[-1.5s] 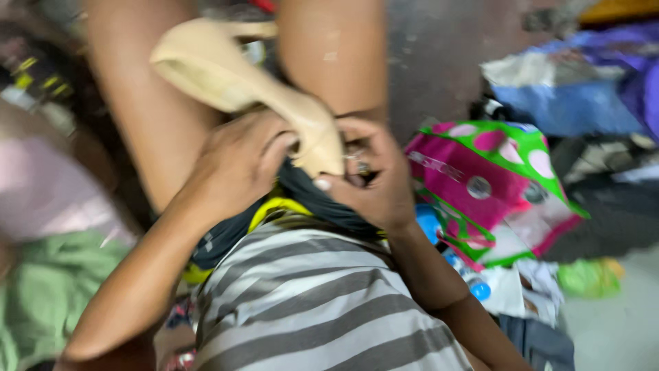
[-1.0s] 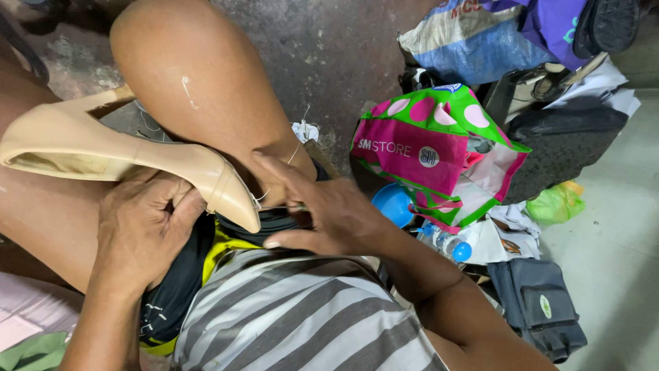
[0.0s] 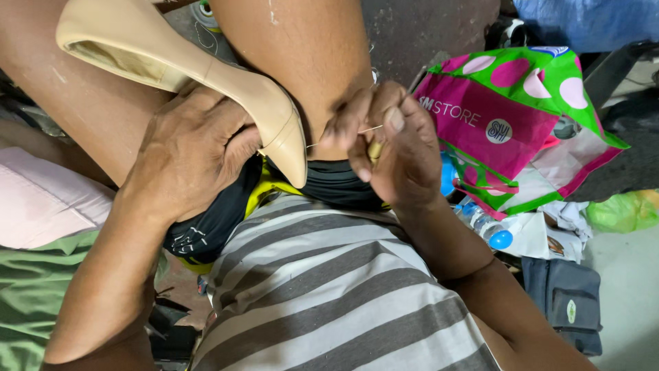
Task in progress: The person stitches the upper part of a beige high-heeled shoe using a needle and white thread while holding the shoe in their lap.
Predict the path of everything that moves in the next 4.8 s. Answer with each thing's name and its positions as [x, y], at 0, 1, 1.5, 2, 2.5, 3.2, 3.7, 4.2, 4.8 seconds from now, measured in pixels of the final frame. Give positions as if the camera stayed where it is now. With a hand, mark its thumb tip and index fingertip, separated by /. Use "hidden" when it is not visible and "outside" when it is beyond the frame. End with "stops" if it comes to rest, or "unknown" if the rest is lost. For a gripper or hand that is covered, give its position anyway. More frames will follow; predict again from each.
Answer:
beige high-heeled shoe: [196, 70] [207, 84] [210, 101] [208, 86] [197, 83] [193, 84] [241, 71] [230, 71] [256, 81]
stitching awl needle with wooden handle: [379, 142] [371, 137] [320, 146] [267, 156] [300, 143] hidden hidden hidden hidden
white thread: [345, 136] [357, 126] [283, 189] [347, 109] hidden hidden [190, 118] [269, 135] [272, 141]
left hand: [263, 134]/[264, 109] [299, 154]/[289, 146] [211, 168]/[217, 107] [227, 160]/[234, 126] [286, 157]/[270, 134] [300, 156]/[281, 125] [93, 125]/[51, 112] [279, 141]/[269, 115] [249, 149]/[233, 147]
right hand: [395, 106]/[382, 132] [389, 109]/[361, 132] [321, 155]/[298, 134] [305, 170]/[261, 144] [337, 156]/[307, 131] [322, 150]/[313, 145] [351, 112]/[345, 111] [353, 115]/[347, 114] [368, 116]/[360, 115]

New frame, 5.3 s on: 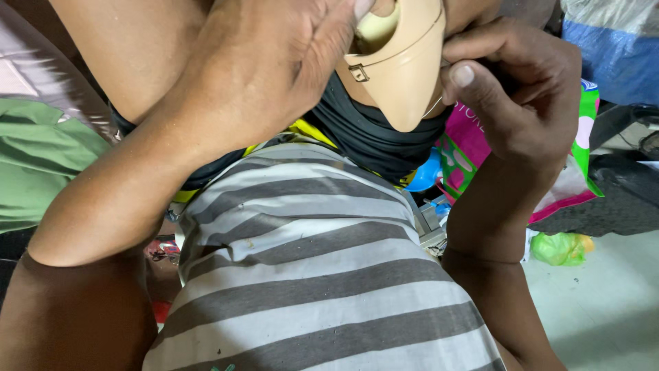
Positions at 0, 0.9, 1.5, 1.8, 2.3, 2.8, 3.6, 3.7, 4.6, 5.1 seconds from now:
beige high-heeled shoe: [396, 41] [342, 2] outside outside outside outside outside outside outside outside
stitching awl needle with wooden handle: hidden [415, 95] [422, 90] [434, 100] [459, 120] [431, 87] hidden hidden hidden [399, 89]
white thread: [432, 106] [413, 96] [402, 90] [407, 96] [441, 69] [337, 93] [347, 88] [329, 93] [281, 56] [378, 35]
left hand: [355, 6]/[347, 26] [350, 70]/[363, 59] [327, 55]/[331, 44] [403, 136]/[394, 85] [450, 53]/[462, 21] [316, 108]/outside [317, 131]/outside [315, 127]/outside [223, 23]/outside outside
right hand: [463, 66]/[445, 68] [435, 119]/[434, 99] [426, 94]/[469, 127] [423, 120]/[459, 149] [411, 124]/[449, 71] [395, 88]/[383, 83] [531, 91]/[540, 76] [462, 108]/[477, 71] [349, 151]/[360, 93] [350, 113]/[387, 40]

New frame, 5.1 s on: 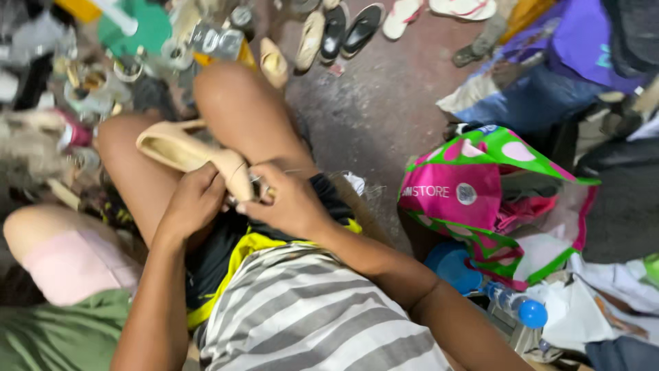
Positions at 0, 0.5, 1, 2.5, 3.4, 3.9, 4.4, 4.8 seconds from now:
beige high-heeled shoe: [201, 153] [198, 142] [209, 140] [209, 132] [212, 145] [214, 130] [207, 132] [200, 143]
stitching awl needle with wooden handle: [268, 192] [271, 168] [276, 161] [277, 160] [284, 140] [289, 129] [279, 115] [278, 133]
white thread: [255, 177] [258, 160] [176, 170] [267, 162] [260, 174] [174, 143] [200, 149] [219, 153]
left hand: [222, 175]/[226, 179] [223, 155]/[239, 163] [118, 162]/[111, 193] [239, 165]/[229, 171] [244, 178]/[227, 175] [160, 148]/[141, 138] [270, 155]/[261, 117] [166, 165]/[168, 152]
right hand: [241, 211]/[249, 176] [244, 183]/[245, 153] [253, 178]/[265, 153] [251, 198]/[266, 134] [276, 138]/[283, 160] [283, 124]/[287, 143] [268, 122]/[274, 142] [268, 144]/[274, 162]

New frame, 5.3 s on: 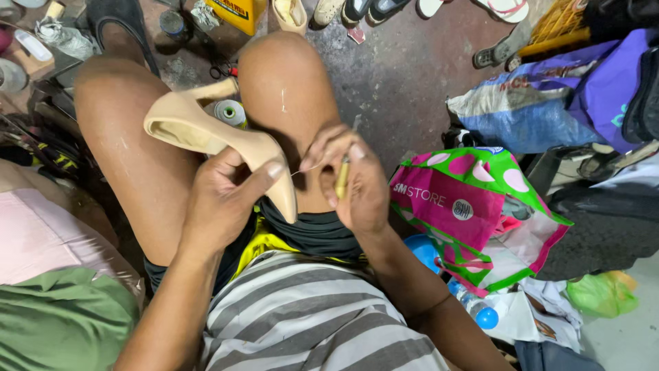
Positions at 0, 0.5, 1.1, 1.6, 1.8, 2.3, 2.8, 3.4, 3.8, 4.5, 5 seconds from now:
beige high-heeled shoe: [227, 136] [235, 144] [230, 138] [238, 146] [248, 145] [246, 141] [249, 147] [276, 160] [268, 150] [258, 145] [241, 150]
stitching awl needle with wooden handle: [343, 175] [310, 182] [263, 191] [290, 192] [293, 192] [305, 189] [300, 189] hidden hidden [335, 181] [317, 187]
white thread: [297, 172] [300, 201] [321, 168] [333, 171] [341, 170] [304, 192] [298, 193] [292, 193] [287, 193] [289, 187] hidden
left hand: [277, 171]/[275, 162] [216, 188]/[234, 144] [234, 194]/[245, 163] [273, 196]/[270, 181] [275, 195]/[277, 180] [291, 198]/[282, 178] [297, 201]/[285, 177] [268, 178]/[257, 168] [290, 196]/[288, 181] [283, 170]/[286, 173] [284, 189]/[291, 191]
right hand: [352, 145]/[333, 161] [345, 175]/[332, 153] [292, 204]/[267, 185] [322, 205]/[296, 183] [325, 206]/[299, 184] [336, 202]/[312, 181] [328, 198]/[306, 181] [335, 186]/[334, 184] [348, 179]/[347, 177] [349, 187]/[339, 179] [338, 193]/[318, 180]

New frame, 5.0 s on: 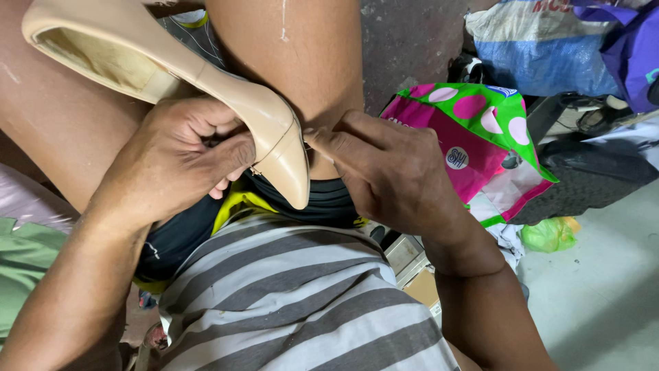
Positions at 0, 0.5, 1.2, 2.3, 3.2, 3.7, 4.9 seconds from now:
beige high-heeled shoe: [196, 74] [209, 79] [207, 65] [165, 54] [165, 58] [195, 75] [232, 91]
stitching awl needle with wooden handle: [308, 140] [323, 144] [341, 149] [380, 139] [373, 128] [349, 177] [343, 169]
white thread: hidden hidden [324, 132] [311, 163] [323, 136] [319, 157] [327, 153]
left hand: [261, 137]/[271, 138] [269, 145]/[280, 141] [289, 172]/[270, 145] [313, 173]/[340, 80] [324, 173]/[328, 42] [195, 118]/[197, 102] [165, 139]/[178, 131]
right hand: [336, 149]/[311, 130] [323, 153]/[332, 146] [349, 150]/[384, 158] [331, 148]/[332, 145] [388, 143]/[384, 108] [335, 182]/[334, 125] [300, 191]/[323, 127]

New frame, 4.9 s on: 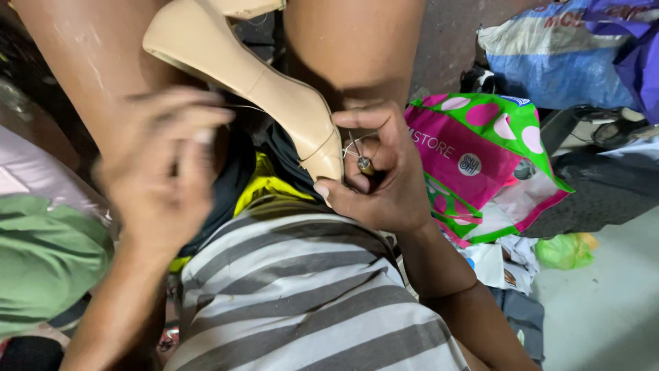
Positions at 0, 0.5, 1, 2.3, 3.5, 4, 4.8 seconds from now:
beige high-heeled shoe: [257, 85] [252, 81] [256, 88] [245, 91] [251, 106] [243, 107] [241, 100]
stitching awl needle with wooden handle: [364, 163] [359, 158] [367, 161] [348, 159] [355, 127] [446, 88] [285, 165]
white thread: [348, 146] [346, 139] [355, 141] [276, 151] hidden [381, 116] [356, 113]
left hand: [193, 131]/[205, 123] [289, 125]/[294, 109] [296, 141]/[303, 122] [233, 135]/[247, 154] [304, 164]/[302, 142] [239, 158]/[252, 125] [244, 155]/[253, 127]
right hand: [320, 184]/[344, 120] [318, 180]/[338, 119] [326, 183]/[346, 122] [349, 170]/[359, 163] [365, 135]/[366, 157] [429, 107]/[412, 91] [323, 181]/[294, 153]

